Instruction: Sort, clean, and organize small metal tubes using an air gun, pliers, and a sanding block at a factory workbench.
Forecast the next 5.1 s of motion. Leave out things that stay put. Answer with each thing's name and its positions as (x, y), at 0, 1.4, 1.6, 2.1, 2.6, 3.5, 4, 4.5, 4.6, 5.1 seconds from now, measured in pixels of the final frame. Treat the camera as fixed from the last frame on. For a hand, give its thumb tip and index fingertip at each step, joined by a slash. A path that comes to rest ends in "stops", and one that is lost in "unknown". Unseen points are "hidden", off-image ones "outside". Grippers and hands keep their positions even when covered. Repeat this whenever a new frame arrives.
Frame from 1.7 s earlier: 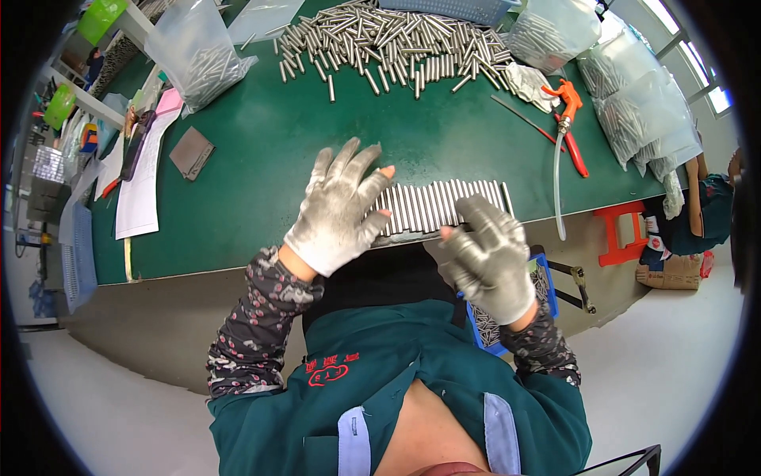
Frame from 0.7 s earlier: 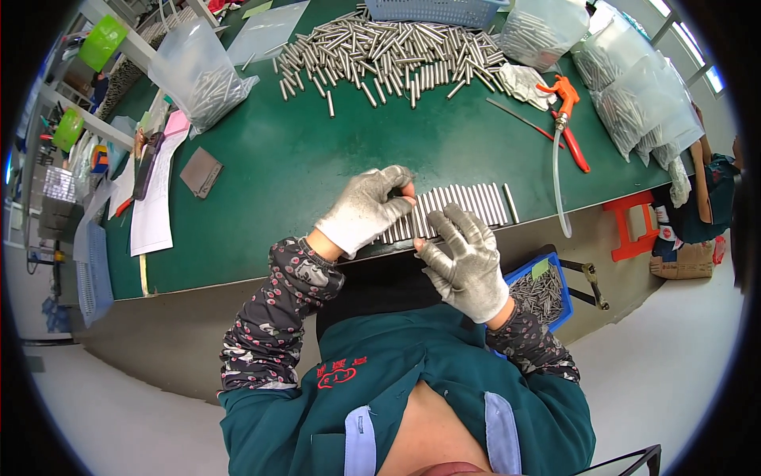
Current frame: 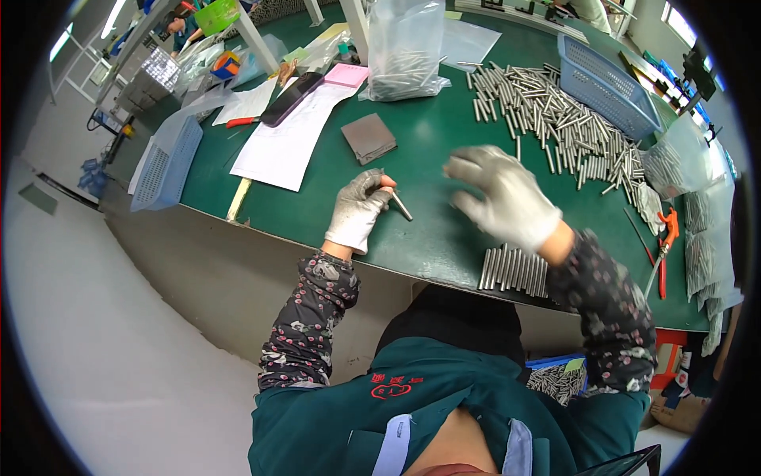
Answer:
brown sanding block: (369, 138) (458, 188) (444, 203) (446, 186) (445, 189) (430, 211) (452, 186) (462, 179) (436, 222) (438, 207)
small metal tube: (400, 203) (407, 206) (409, 206) (414, 207) stops
left hand: (389, 190)/(389, 182) (397, 191)/(398, 184) (397, 193)/(398, 187) (398, 198)/(400, 189) (408, 206)/(409, 198) (409, 209)/(407, 205) stops
right hand: (464, 200)/(452, 170) (463, 208)/(457, 165) (449, 231)/(437, 187) (448, 217)/(433, 177) (451, 218)/(436, 176) (448, 221)/(428, 185) (452, 230)/(433, 195) (458, 221)/(442, 188) (455, 229)/(435, 195) (446, 238)/(428, 199)

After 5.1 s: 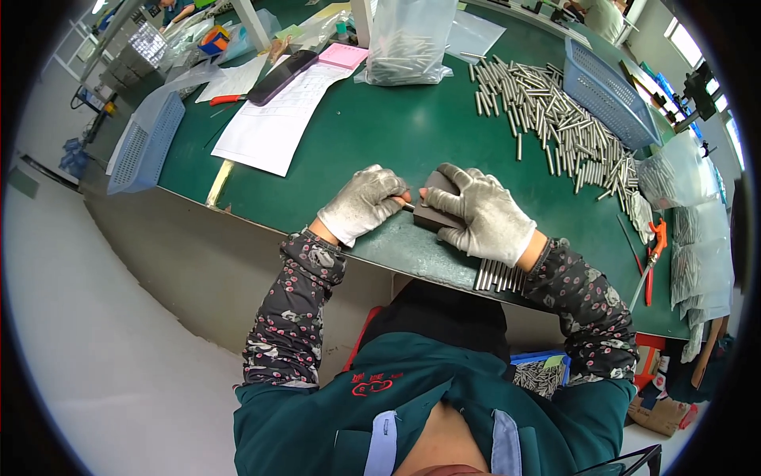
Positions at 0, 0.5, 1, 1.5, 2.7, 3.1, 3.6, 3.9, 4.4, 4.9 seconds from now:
brown sanding block: (438, 202) (438, 202) (427, 208) (430, 180) (497, 164) stops
row of metal tubes: (502, 277) (502, 277) (502, 277) (502, 277) (559, 287) (563, 290) (563, 289) (567, 292) (537, 279) (567, 282)
left hand: (401, 207)/(403, 199) (389, 213)/(392, 200) (399, 207)/(398, 195) (398, 214)/(395, 202) (492, 304)/(499, 232) (503, 301)/(521, 242) (501, 301)/(529, 244) (548, 331)/(578, 278) (555, 313)/(583, 275) (552, 301)/(584, 252)
right hand: (443, 235)/(426, 193) (445, 235)/(427, 193) (437, 240)/(419, 197) (440, 200)/(432, 166) (595, 311)/(612, 288) (606, 320)/(622, 299) (578, 329)/(592, 312) (569, 334)/(584, 316) (623, 304)/(632, 288) (650, 234)/(650, 242)

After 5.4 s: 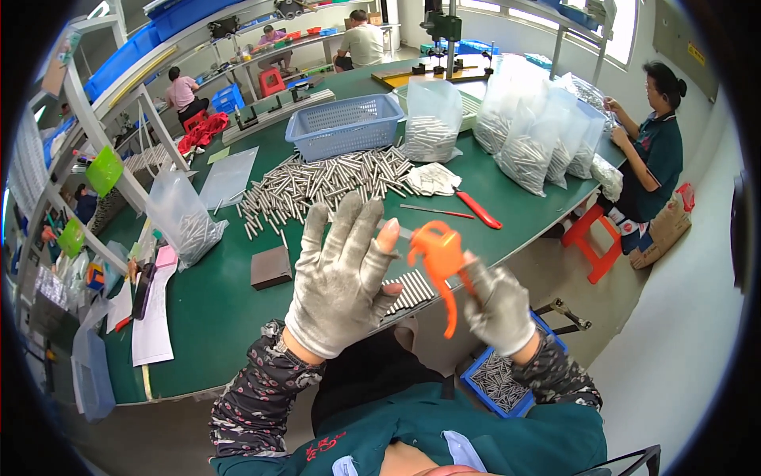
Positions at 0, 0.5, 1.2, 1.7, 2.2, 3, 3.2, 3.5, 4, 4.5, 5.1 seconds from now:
orange air gun: (440, 255) (474, 319) (500, 354) (530, 334) (528, 325) (497, 356) (498, 356) (487, 367) (486, 359) (463, 373) (458, 367)
row of metal tubes: (401, 293) hidden hidden (388, 307) (388, 307) (401, 302) (403, 301) (404, 300) (386, 300) (375, 305) (371, 307)
left hand: (394, 286)/(395, 220) (429, 308)/(439, 268) unknown
right hand: (477, 292)/(473, 248) (476, 368)/(455, 352) (493, 383)/(488, 374) (514, 370)/(506, 357) (515, 359)/(504, 347) (489, 383)/(487, 370) (488, 385)/(487, 372) (483, 391)/(481, 377) (478, 392)/(475, 378) (462, 399)/(459, 385) (455, 398)/(451, 384)

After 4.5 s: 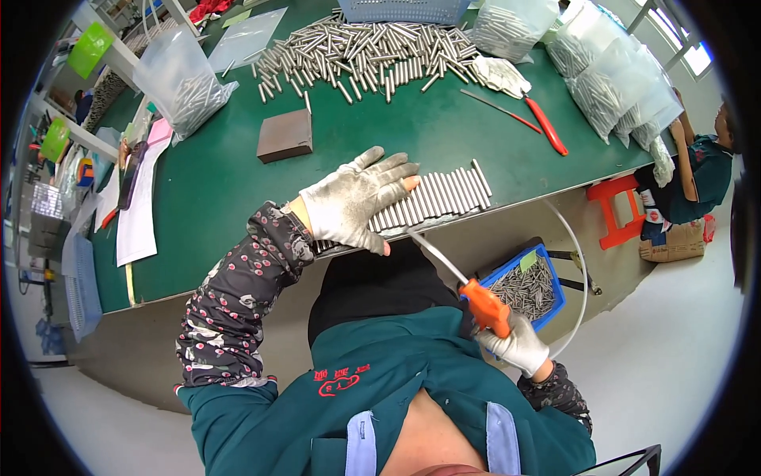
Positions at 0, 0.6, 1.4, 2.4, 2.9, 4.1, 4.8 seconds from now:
orange air gun: (486, 307) (483, 300) (459, 301) (476, 303) (484, 294) (559, 113) (559, 110)
row of metal tubes: (410, 203) (405, 205) (391, 206) (391, 204) (394, 205) (395, 206) (417, 204)
left hand: (388, 262)/(415, 177) (390, 261)/(418, 171) (345, 273)/(361, 188) (347, 269)/(360, 190) (364, 262)/(376, 181) (314, 251)/(290, 205) (373, 263)/(363, 191)
right hand: (478, 337)/(477, 318) (472, 335)/(470, 315) (452, 338)/(450, 319) (468, 336)/(468, 317) (474, 327)/(472, 312) (568, 134)/(577, 118) (485, 222)/(492, 171)

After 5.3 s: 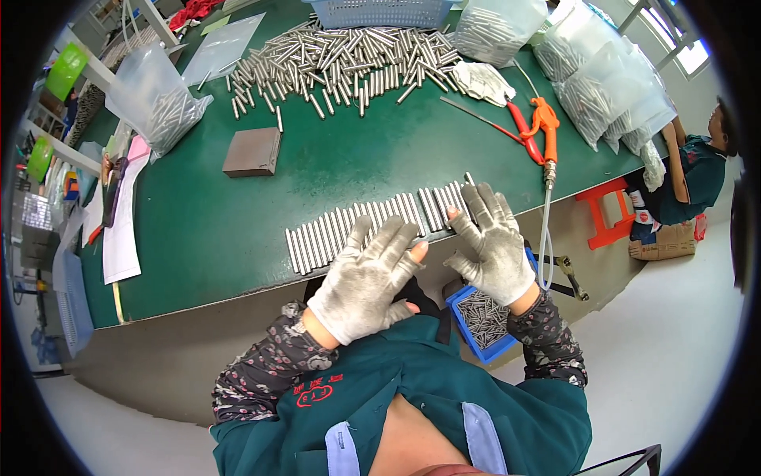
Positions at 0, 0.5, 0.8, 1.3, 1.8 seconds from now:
left hand: (410, 312)/(420, 242) (431, 312)/(452, 248) (358, 298)/(348, 245) (357, 293)/(343, 237) (327, 283)/(306, 256)
right hand: (449, 263)/(451, 208) (463, 256)/(464, 203) (463, 256)/(465, 204) (465, 252)/(470, 198) (443, 196)/(444, 161)

